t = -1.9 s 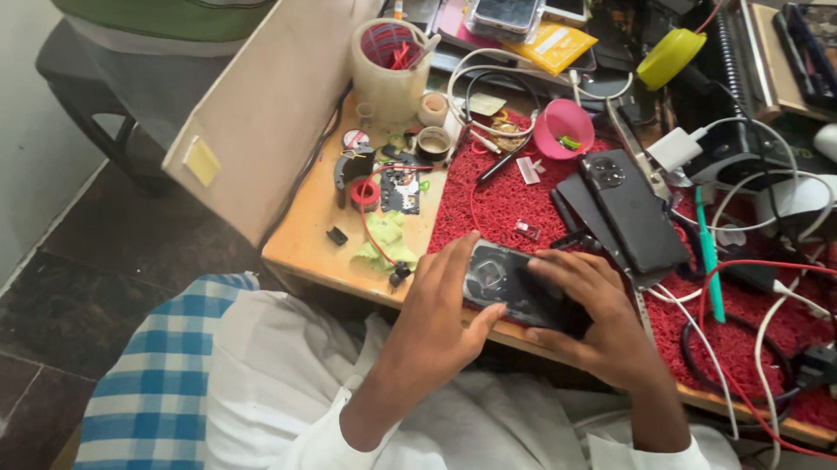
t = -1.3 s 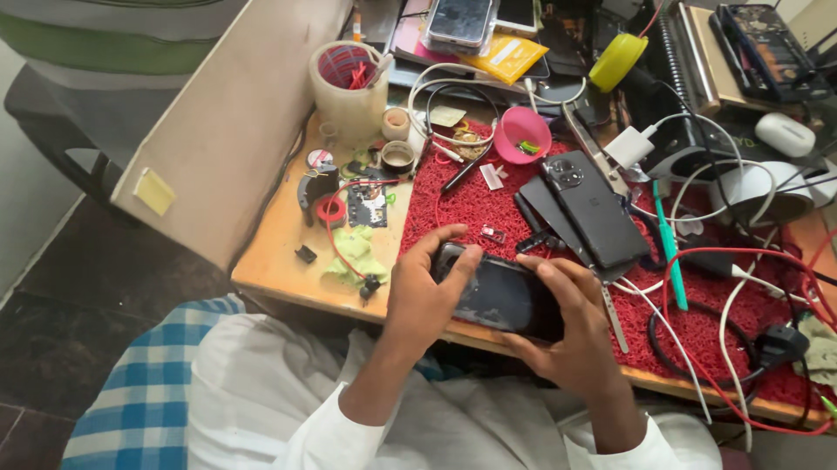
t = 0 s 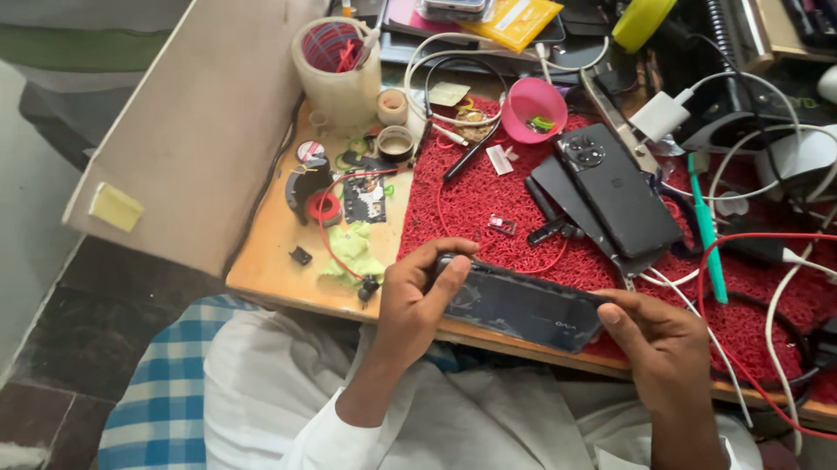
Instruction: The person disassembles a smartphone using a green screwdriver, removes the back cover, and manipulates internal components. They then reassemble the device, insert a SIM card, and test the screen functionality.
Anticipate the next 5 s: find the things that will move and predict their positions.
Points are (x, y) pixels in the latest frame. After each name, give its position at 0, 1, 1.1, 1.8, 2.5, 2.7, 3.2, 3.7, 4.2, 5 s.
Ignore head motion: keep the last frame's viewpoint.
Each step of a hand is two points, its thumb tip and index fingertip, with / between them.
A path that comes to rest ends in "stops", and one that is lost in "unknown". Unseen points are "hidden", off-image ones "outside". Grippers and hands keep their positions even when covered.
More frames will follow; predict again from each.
black Vivo smartphone: (519, 304) (519, 303) (520, 302) (521, 298) (475, 290) (479, 289) (517, 279) (519, 304) (511, 287) (508, 300)
left hand: (463, 263)/(474, 251) (462, 257)/(475, 254) (463, 256)/(476, 253) (426, 248)/(472, 232) (351, 233)/(408, 236) (363, 237)/(416, 218) (440, 233)/(465, 214) (471, 276)/(482, 265) (472, 236)/(479, 242) (466, 269)/(476, 268)
right hand: (606, 309)/(598, 293) (608, 302)/(599, 286) (607, 301)/(596, 287) (603, 282)/(584, 271) (544, 338)/(543, 300) (544, 325)/(550, 296) (584, 319)/(581, 297) (595, 321)/(594, 294) (518, 340)/(540, 272) (523, 353)/(533, 283)

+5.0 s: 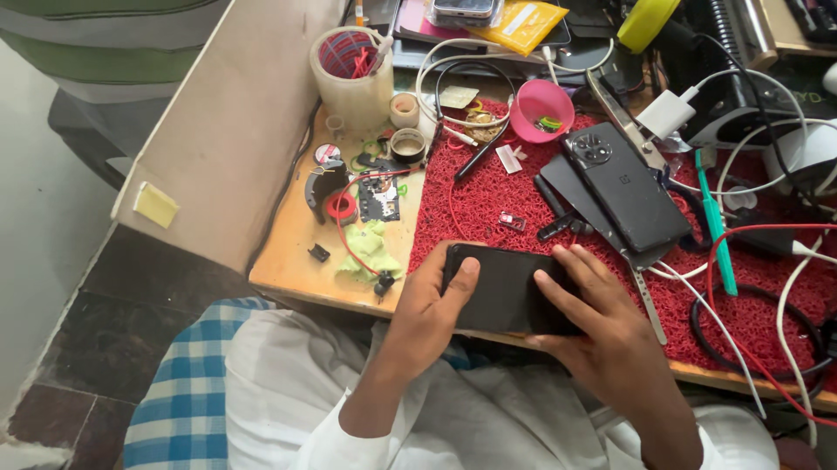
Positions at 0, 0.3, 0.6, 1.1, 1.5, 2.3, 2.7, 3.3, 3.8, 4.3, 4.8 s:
black Vivo smartphone: (517, 291) (513, 286) (523, 289) (532, 294) (521, 294) (510, 286) (508, 284) (512, 265) (518, 287) (522, 302) (521, 292)
left hand: (475, 262)/(485, 261) (436, 248)/(470, 272) (445, 254)/(475, 272) (444, 243)/(480, 253) (444, 238)/(478, 260) (449, 232)/(480, 241) (454, 241)/(480, 249) (461, 265)/(458, 234) (462, 300)/(449, 257) (462, 313)/(455, 276) (472, 306)/(482, 278)
right hand: (532, 344)/(540, 275) (536, 338)/(542, 283) (538, 338)/(538, 264) (548, 350)/(543, 275) (532, 348)/(523, 283) (535, 327)/(522, 276) (538, 322)/(514, 272) (602, 297)/(582, 322) (617, 324)/(599, 293) (614, 311)/(604, 282) (593, 317)/(595, 281)

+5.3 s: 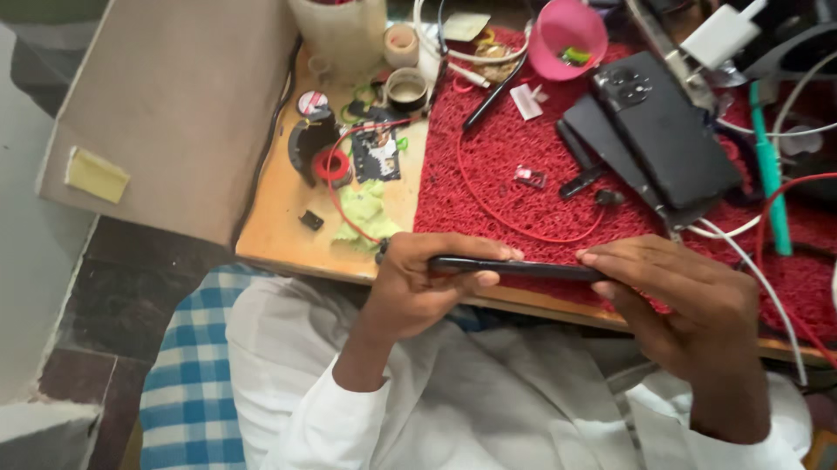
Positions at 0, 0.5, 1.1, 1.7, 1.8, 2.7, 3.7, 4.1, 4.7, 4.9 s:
black Vivo smartphone: (521, 269) (508, 269) (518, 277) (508, 271) (517, 275) (619, 284) (576, 288) (558, 269) (545, 265) (589, 273)
left hand: (493, 280)/(503, 253) (500, 282)/(505, 257) (502, 292)/(506, 260) (508, 281)/(500, 257) (509, 289)/(509, 255) (610, 318)/(641, 271) (526, 300)/(530, 267) (535, 279)/(546, 253) (543, 275)/(551, 251) (548, 282)/(548, 246)
right hand: (599, 282)/(599, 255) (535, 274)/(525, 252) (542, 296)/(548, 265) (533, 287)/(533, 258) (554, 288)/(554, 262) (694, 300)/(711, 256) (643, 320)/(651, 281) (619, 294)/(623, 261) (571, 289)/(570, 252) (607, 291)/(621, 224)

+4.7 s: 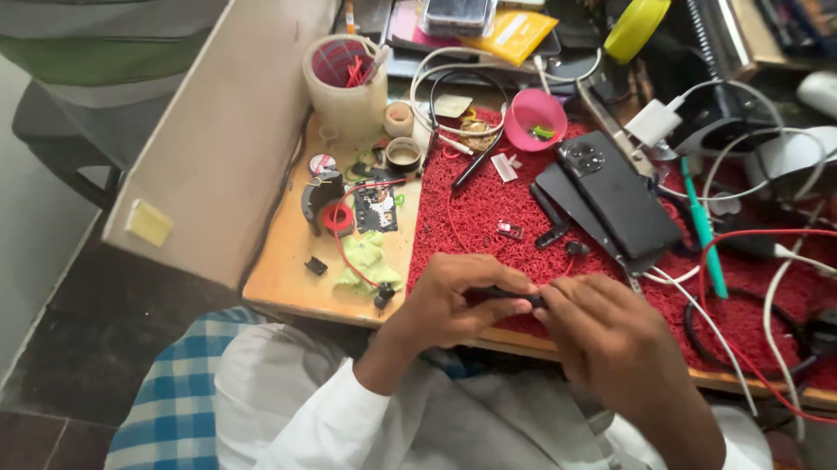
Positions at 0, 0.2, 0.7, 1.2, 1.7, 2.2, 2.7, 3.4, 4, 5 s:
black Vivo smartphone: (526, 299) (563, 308) (534, 346) (526, 346) (529, 343) (462, 246) (411, 263) (434, 256) (468, 261) (461, 242)
small black SIM tray: (510, 230) (510, 230) (510, 230) (510, 230) (510, 230) (510, 230) (510, 230) (531, 237) (546, 242) (538, 242)
red and white SIM card: (505, 227) (505, 227) (505, 227) (505, 227) (505, 227) (505, 227) (505, 227) (528, 238) (546, 247) (626, 242)
left hand: (524, 308)/(530, 287) (529, 313)/(527, 283) (486, 352)/(502, 324) (482, 366)/(505, 339) (527, 374)/(544, 300) (470, 274)/(468, 274) (388, 248)/(445, 237) (404, 202)/(445, 211) (486, 213)/(472, 223) (510, 243)/(526, 252)
right hand: (548, 320)/(546, 287) (578, 319)/(586, 263) (560, 371)/(561, 334) (561, 385)/(553, 349) outside/(832, 195) outside outside (502, 240)/(502, 229) (556, 236)/(548, 227) (623, 253)/(625, 247)

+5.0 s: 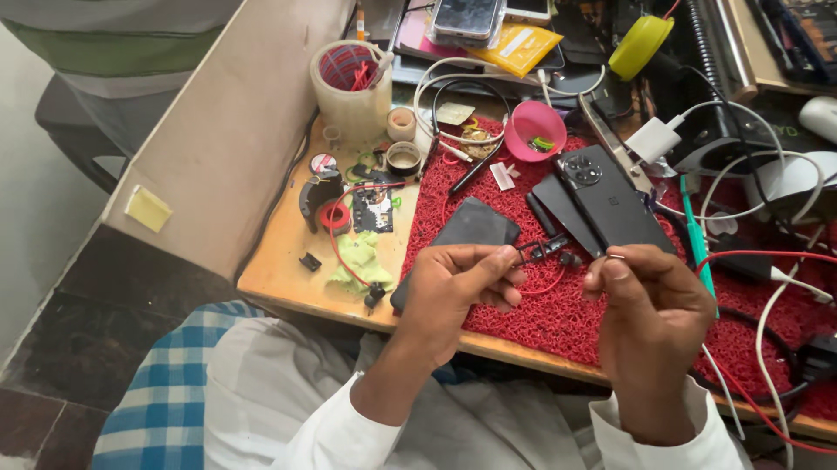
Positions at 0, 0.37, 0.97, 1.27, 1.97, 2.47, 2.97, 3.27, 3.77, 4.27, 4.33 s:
small black SIM tray: (530, 252) (523, 259) (528, 262) (529, 266) (528, 278) (534, 279) (539, 277) stops
red and white SIM card: (615, 256) (567, 271) (546, 271) (538, 273) (527, 279) hidden hidden hidden hidden hidden (535, 273)
left hand: (503, 252)/(518, 261) (497, 254)/(512, 262) (505, 262)/(518, 266) (506, 262)/(520, 268) (514, 279)/(521, 264) (517, 283)/(528, 266) (523, 286)/(532, 264) (527, 285)/(539, 258) (529, 286)/(540, 265) (529, 272)/(525, 272) (526, 270)/(523, 271)
right hand: (612, 267)/(614, 261) (567, 274)/(569, 265) (549, 277)/(554, 254) (545, 278)/(544, 261) (537, 282)/(537, 276) (534, 284)/(535, 272) (540, 282)/(539, 268) (548, 282)/(531, 271) (549, 287)/(537, 280) (549, 280)/(538, 271) (556, 278)/(538, 270)

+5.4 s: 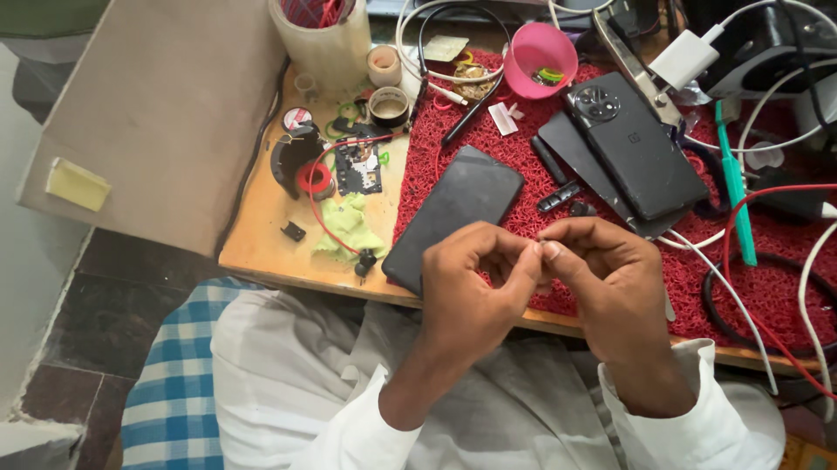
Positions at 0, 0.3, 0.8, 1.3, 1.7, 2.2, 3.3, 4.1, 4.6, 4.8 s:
black Vivo smartphone: (454, 217) (453, 220) (497, 194) (499, 231) (484, 286) (504, 278) (489, 267) (463, 221) (539, 264) (578, 250)
small black SIM tray: (540, 243) (569, 226) (576, 220) (606, 247) (614, 283) (563, 335) (553, 333) (544, 246) hidden hidden
left hand: (534, 246)/(530, 253) (506, 233)/(452, 159) (519, 219)/(487, 141) (493, 211)/(520, 178) (488, 303)/(494, 292) (488, 304)/(506, 322) (513, 332)/(529, 330) (489, 265)/(508, 247) (494, 284)/(546, 202) (562, 315)/(554, 194)
right hand: (549, 248)/(542, 240) (573, 227)/(569, 222) (586, 221)/(581, 216) (618, 246)/(608, 235) (627, 290)/(617, 281) (574, 337)/(579, 287) (558, 353)/(564, 321) (557, 258)/(555, 244) (611, 252)/(597, 215) (690, 209)/(625, 179)

